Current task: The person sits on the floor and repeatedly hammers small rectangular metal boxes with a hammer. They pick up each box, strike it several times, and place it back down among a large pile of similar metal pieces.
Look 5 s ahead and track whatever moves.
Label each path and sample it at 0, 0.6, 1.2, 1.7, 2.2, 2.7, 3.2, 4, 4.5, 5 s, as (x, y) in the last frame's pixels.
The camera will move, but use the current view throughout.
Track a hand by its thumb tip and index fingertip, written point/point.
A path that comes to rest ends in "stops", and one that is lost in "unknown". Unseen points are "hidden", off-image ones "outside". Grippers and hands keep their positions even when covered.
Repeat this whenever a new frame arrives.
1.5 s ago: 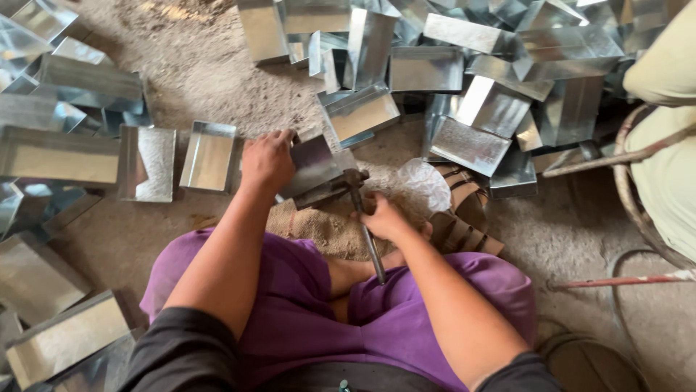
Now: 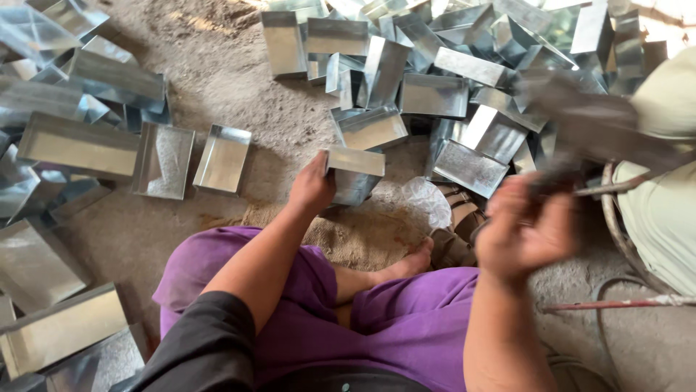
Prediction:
small rectangular metal box: (353, 175) (356, 180) (318, 175) (322, 188) (323, 182) (307, 197) (296, 197) (318, 175) (312, 183) (316, 184)
ball-peen hammer: (560, 152) (407, 141) (388, 184) (394, 182) (390, 189) (449, 171) (382, 179) (375, 186) (390, 177) (400, 176)
left hand: (331, 169)/(329, 158) (332, 174)/(334, 155) (326, 171)/(334, 166) (324, 168)/(326, 157) (331, 213)/(321, 153) (319, 191)/(291, 152) (306, 182)/(280, 163) (318, 207)/(313, 148) (321, 194)/(308, 152) (301, 169)/(310, 162)
right hand: (515, 182)/(520, 174) (409, 175)/(421, 147) (398, 201)/(406, 187) (397, 203)/(405, 187) (393, 205)/(401, 199) (442, 195)/(444, 186) (386, 197)/(390, 188) (381, 201)/(387, 193) (391, 198)/(397, 193) (398, 197)/(403, 190)

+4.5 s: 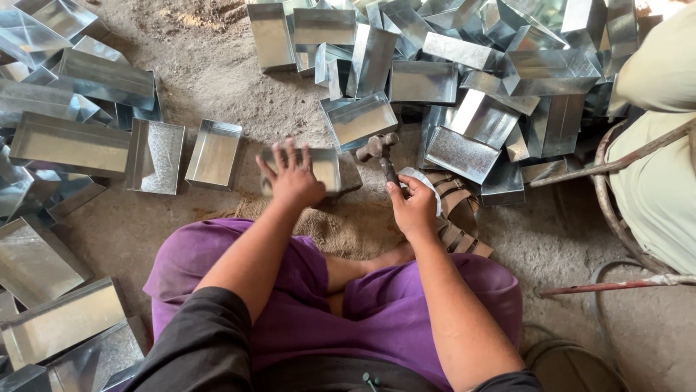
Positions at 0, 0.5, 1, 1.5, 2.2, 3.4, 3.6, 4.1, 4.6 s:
small rectangular metal box: (308, 171) (312, 171) (312, 165) (344, 165) (320, 168) (312, 171) (310, 166) (288, 187) (306, 168)
ball-peen hammer: (386, 163) (396, 161) (384, 160) (446, 127) (407, 138) (363, 187) (370, 175) (431, 163) (394, 160)
left hand: (317, 181)/(304, 139) (297, 156)/(306, 149) (304, 154)/(308, 153) (322, 157)/(317, 151) (313, 159)/(319, 149) (310, 206)/(309, 140) (311, 201)/(300, 138) (294, 170)/(271, 154) (313, 198)/(294, 143)
right hand: (388, 184)/(394, 179) (394, 182)/(399, 176) (386, 179)/(393, 171) (435, 168)/(447, 153) (407, 172)/(417, 154) (373, 200)/(380, 192) (378, 193)/(386, 184) (412, 183)/(411, 173) (394, 180)/(397, 173)

